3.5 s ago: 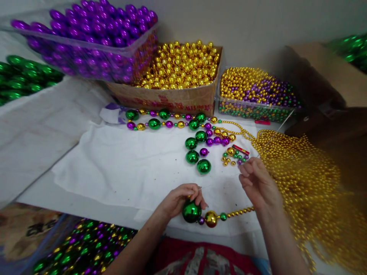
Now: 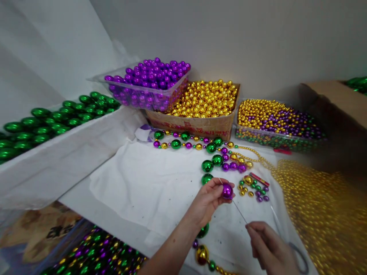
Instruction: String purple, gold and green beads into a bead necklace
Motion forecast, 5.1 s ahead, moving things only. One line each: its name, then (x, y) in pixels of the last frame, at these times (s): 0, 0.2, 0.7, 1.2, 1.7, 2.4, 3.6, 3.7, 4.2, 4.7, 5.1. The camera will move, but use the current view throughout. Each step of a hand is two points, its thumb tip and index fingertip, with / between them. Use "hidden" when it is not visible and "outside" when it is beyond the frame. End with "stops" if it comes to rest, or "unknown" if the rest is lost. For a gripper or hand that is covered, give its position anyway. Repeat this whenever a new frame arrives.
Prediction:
long beading needle: (236, 206) (231, 198) (253, 201) (268, 203) (251, 205) (246, 208) (263, 199) (265, 200) (262, 214) (260, 214) (257, 206)
medium purple bead: (227, 191) (242, 216) (251, 229) (236, 234) stops
small green bead: hidden hidden hidden hidden (234, 176) (235, 184) (248, 242) stops
medium gold bead: (248, 180) (248, 180) (248, 180) (248, 180) (248, 180) (248, 180) hidden hidden (244, 172) (245, 174) (248, 178)
left hand: (225, 188)/(227, 185) (238, 201)/(244, 204) (258, 209)/(266, 217) (245, 181)/(247, 180) (234, 175)/(237, 175) (237, 182)/(241, 182) (254, 181)/(251, 177) (256, 182)/(253, 179) (245, 170)/(245, 172) (246, 175)/(244, 170) (248, 176)/(246, 173)
right hand: (248, 226)/(247, 233) (247, 224)/(246, 220) (257, 233)/(258, 207) (271, 221)/(262, 212) (264, 232)/(254, 221) (259, 231)/(250, 224) (273, 227)/(263, 218) (275, 229)/(265, 218) (274, 239)/(263, 229) (271, 236)/(261, 227) (269, 234)/(260, 224)

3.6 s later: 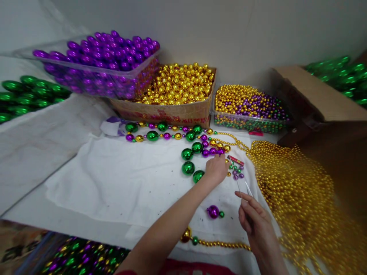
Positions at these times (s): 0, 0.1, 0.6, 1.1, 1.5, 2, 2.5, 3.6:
long beading needle: (236, 177) (237, 179) (235, 191) (233, 190) (231, 185) (229, 184) (234, 177) (242, 177)
medium purple bead: (213, 212) (213, 212) (213, 212) (213, 212) (213, 212) (213, 212) (213, 201) (213, 204)
small green bead: (221, 215) (221, 215) (221, 215) (221, 215) (221, 215) (221, 215) (222, 200) (222, 205)
medium gold bead: hidden hidden (220, 157) (221, 158) (223, 161) (219, 160) (222, 163) (230, 206)
left hand: (229, 163)/(227, 161) (231, 164)/(229, 162) (221, 155)/(221, 156) (221, 158)/(220, 155) (222, 159)/(221, 156) (218, 158)/(218, 156) (221, 163)/(220, 158) (234, 170)/(236, 169)
right hand: (243, 199)/(236, 193) (245, 201)/(238, 193) (243, 209)/(236, 203) (241, 207)/(235, 202) (240, 206)/(234, 199) (237, 205)/(232, 198) (243, 188)/(241, 187) (252, 191)/(246, 192)

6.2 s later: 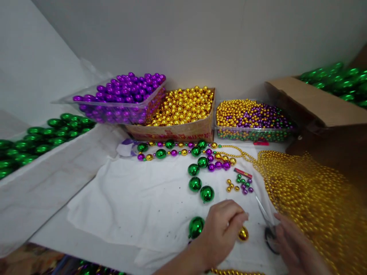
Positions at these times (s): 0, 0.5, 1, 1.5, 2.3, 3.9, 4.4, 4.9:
long beading needle: hidden hidden hidden hidden (254, 207) (248, 208) (239, 198) (229, 189)
small green bead: hidden hidden hidden hidden (226, 174) (220, 176) (226, 184) (240, 206)
left hand: (245, 218)/(247, 230) (231, 194)/(239, 188) (243, 188)/(247, 187) (248, 182)/(252, 183) (224, 174)/(229, 171) (218, 176)/(221, 176) (224, 183)/(227, 183) (236, 195)/(241, 198)
right hand: (281, 225)/(275, 217) (281, 214)/(275, 208) (283, 213)/(277, 209) (280, 216)/(272, 210) (265, 225)/(260, 224) (264, 229)/(259, 228) unknown

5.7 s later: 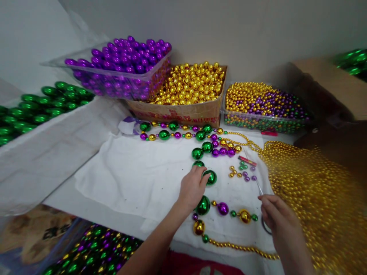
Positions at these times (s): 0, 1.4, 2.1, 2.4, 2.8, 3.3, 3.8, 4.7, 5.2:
long beading needle: (256, 182) (233, 194) (231, 189) (231, 185) (235, 184) (238, 183) (239, 183) (238, 190) (241, 177)
medium purple bead: (223, 209) (223, 209) (223, 209) (223, 209) (223, 209) (223, 196) (226, 200) (221, 201) (222, 203)
small green bead: (233, 213) (233, 213) (233, 213) (233, 213) (233, 213) (233, 206) (232, 197) (230, 201) (230, 207)
medium gold bead: (244, 216) (244, 216) (244, 216) (244, 216) (244, 216) (238, 196) (245, 200) (239, 205) hidden
small green bead: (254, 218) (254, 218) (249, 212) (247, 209) (245, 206) (239, 194) (245, 197) (248, 209) hidden
large green bead: (209, 177) (214, 165) (216, 162) (214, 162) (215, 164) (222, 173) (224, 176) (233, 185) (235, 195)
left hand: (214, 176)/(214, 171) (211, 161)/(212, 162) (212, 161)/(214, 155) (211, 162)/(213, 152) (213, 163)/(213, 158) (215, 165)/(224, 172) (218, 169)/(226, 174) (223, 168)/(231, 171) (230, 163)/(239, 159)
right hand: (260, 199)/(258, 200) (250, 219)/(244, 217) (241, 203)/(236, 200) (241, 203)/(236, 199) (247, 200)/(245, 200) (252, 195)/(247, 186) (252, 194)/(242, 185) (247, 199)/(243, 195) (246, 187)/(241, 186)

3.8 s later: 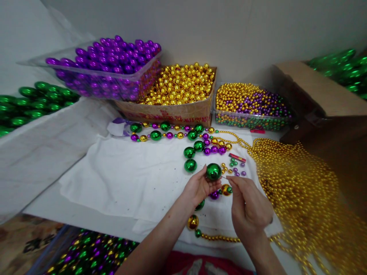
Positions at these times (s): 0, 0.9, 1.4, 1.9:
long beading needle: (224, 177) (226, 185) (229, 173) (276, 135)
small green bead: (220, 192) (218, 197) (218, 203) hidden
medium gold bead: (226, 190) (227, 197) hidden hidden
small green bead: (230, 190) (235, 202) hidden hidden
large green bead: (213, 173) (222, 181) (224, 190) (234, 191)
left hand: (208, 166)/(216, 171) (211, 164)/(219, 167) (216, 159)/(225, 155) (238, 207)/(241, 182)
right hand: (236, 187)/(227, 179) (235, 193)/(232, 190) (233, 181)/(229, 181) (257, 174)/(255, 173)

